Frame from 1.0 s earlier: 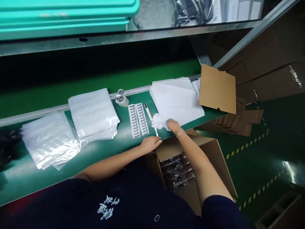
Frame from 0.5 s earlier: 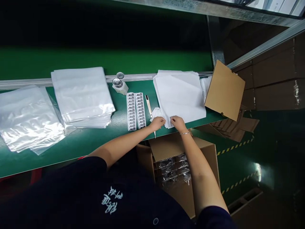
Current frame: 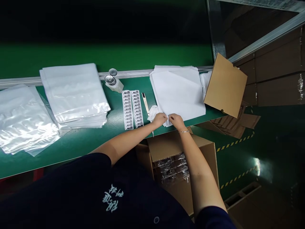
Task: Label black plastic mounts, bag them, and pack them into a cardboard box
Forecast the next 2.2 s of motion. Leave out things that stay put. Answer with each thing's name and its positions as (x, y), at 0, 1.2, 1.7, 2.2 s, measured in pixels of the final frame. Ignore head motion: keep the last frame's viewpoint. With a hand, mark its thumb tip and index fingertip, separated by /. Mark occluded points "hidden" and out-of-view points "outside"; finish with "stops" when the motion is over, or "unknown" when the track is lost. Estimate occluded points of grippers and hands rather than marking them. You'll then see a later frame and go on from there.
white foam sheet: (179, 94) (177, 155) (183, 180) (180, 174)
left hand: (166, 119)/(167, 121) (164, 133)/(164, 131) (179, 196)/(188, 188) (182, 180)/(188, 172)
right hand: (170, 118)/(169, 121) (177, 203)/(173, 203) (164, 197)/(166, 194) (164, 198)/(165, 194)

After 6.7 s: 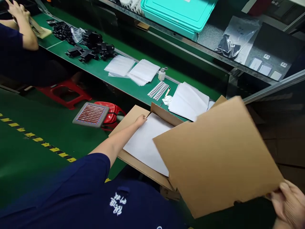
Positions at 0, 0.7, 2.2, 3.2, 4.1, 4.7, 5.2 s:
flat cardboard pad: hidden (156, 145) (146, 149) (146, 149) (146, 149) hidden hidden
cardboard box: (145, 148) (149, 146) (148, 140) (140, 152) (143, 159) (143, 152) (142, 155)
left hand: (147, 118)/(146, 117) (141, 134)/(144, 126) (121, 131)/(126, 128) (101, 148)/(96, 135) (130, 158)/(133, 143) (147, 159)/(153, 150) (113, 179)/(116, 176)

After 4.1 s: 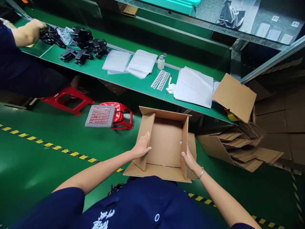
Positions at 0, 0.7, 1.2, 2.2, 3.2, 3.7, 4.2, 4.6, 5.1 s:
cardboard box: (162, 145) (161, 141) (160, 144) (157, 141) (160, 140) (160, 138) (160, 138) (156, 139) (153, 138)
blue and orange tape dispenser: (232, 116) (232, 116) (232, 116) (232, 116) (233, 116) (213, 134) (165, 135) (160, 137) (157, 138)
left hand: (151, 146)/(149, 133) (164, 145)/(167, 137) (141, 165)/(142, 163) (158, 132)/(157, 126) (164, 131)/(161, 124) (161, 132)/(158, 126) (158, 132)/(158, 126) (150, 131)/(154, 133) (145, 134)/(145, 136)
right hand: (182, 149)/(185, 139) (169, 106)/(169, 105) (162, 129)/(163, 121) (161, 138)/(160, 131) (234, 115)/(236, 117) (215, 136)/(213, 137) (168, 143)/(168, 131) (164, 145)/(164, 133) (162, 144)/(159, 135)

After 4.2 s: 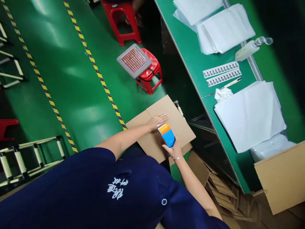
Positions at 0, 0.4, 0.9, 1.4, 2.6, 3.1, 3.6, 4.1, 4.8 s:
cardboard box: (161, 128) (157, 127) (156, 124) (156, 124) hidden (144, 117) (158, 134) (164, 136) (178, 143)
blue and orange tape dispenser: (167, 135) (160, 131) (156, 129) (150, 117) (147, 114) (148, 114) (166, 139) (179, 158) (197, 181)
left hand: (164, 123)/(169, 119) (158, 118)/(159, 123) (151, 116)/(149, 118) (127, 82)/(126, 82) unknown
right hand: (162, 144)/(173, 134) (158, 141)/(169, 132) (157, 139)/(162, 128) (152, 127)/(155, 117) (151, 123)/(153, 114) (151, 125)/(153, 114) (166, 146)/(167, 135) (178, 164)/(178, 153) (196, 188)/(195, 179)

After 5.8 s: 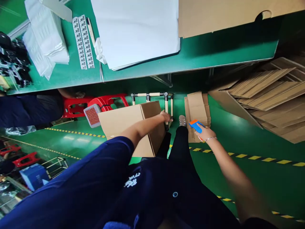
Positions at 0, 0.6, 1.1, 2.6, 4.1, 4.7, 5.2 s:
blue and orange tape dispenser: (197, 127) (148, 154) (140, 158) (156, 182) (78, 162) (86, 158) (107, 170)
left hand: (177, 114)/(175, 112) (141, 141)/(143, 144) (138, 100)/(137, 101) unknown
right hand: (195, 130)/(198, 124) (147, 162)/(154, 151) (141, 164)/(146, 152) (154, 183)/(162, 176) (82, 165)/(85, 157) (88, 165)/(93, 158) (107, 174)/(114, 167)

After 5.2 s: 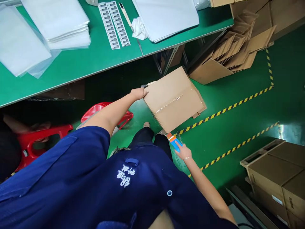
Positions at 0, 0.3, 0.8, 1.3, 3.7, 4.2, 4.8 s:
cardboard box: (174, 99) (173, 104) (174, 107) (179, 98) (182, 97) (179, 98) (177, 100)
blue and orange tape dispenser: (175, 142) (170, 141) (220, 72) (211, 23) stops
left hand: (148, 92)/(142, 92) (148, 93)/(144, 92) (176, 94)/(174, 87) (182, 88)/(176, 83) (171, 99)/(169, 99) (164, 104)/(162, 101) (150, 110)/(146, 106)
right hand: (175, 150)/(175, 142) (169, 139)/(170, 136) (232, 72)/(229, 65) (219, 35)/(218, 28) (205, 80)/(194, 84) unknown

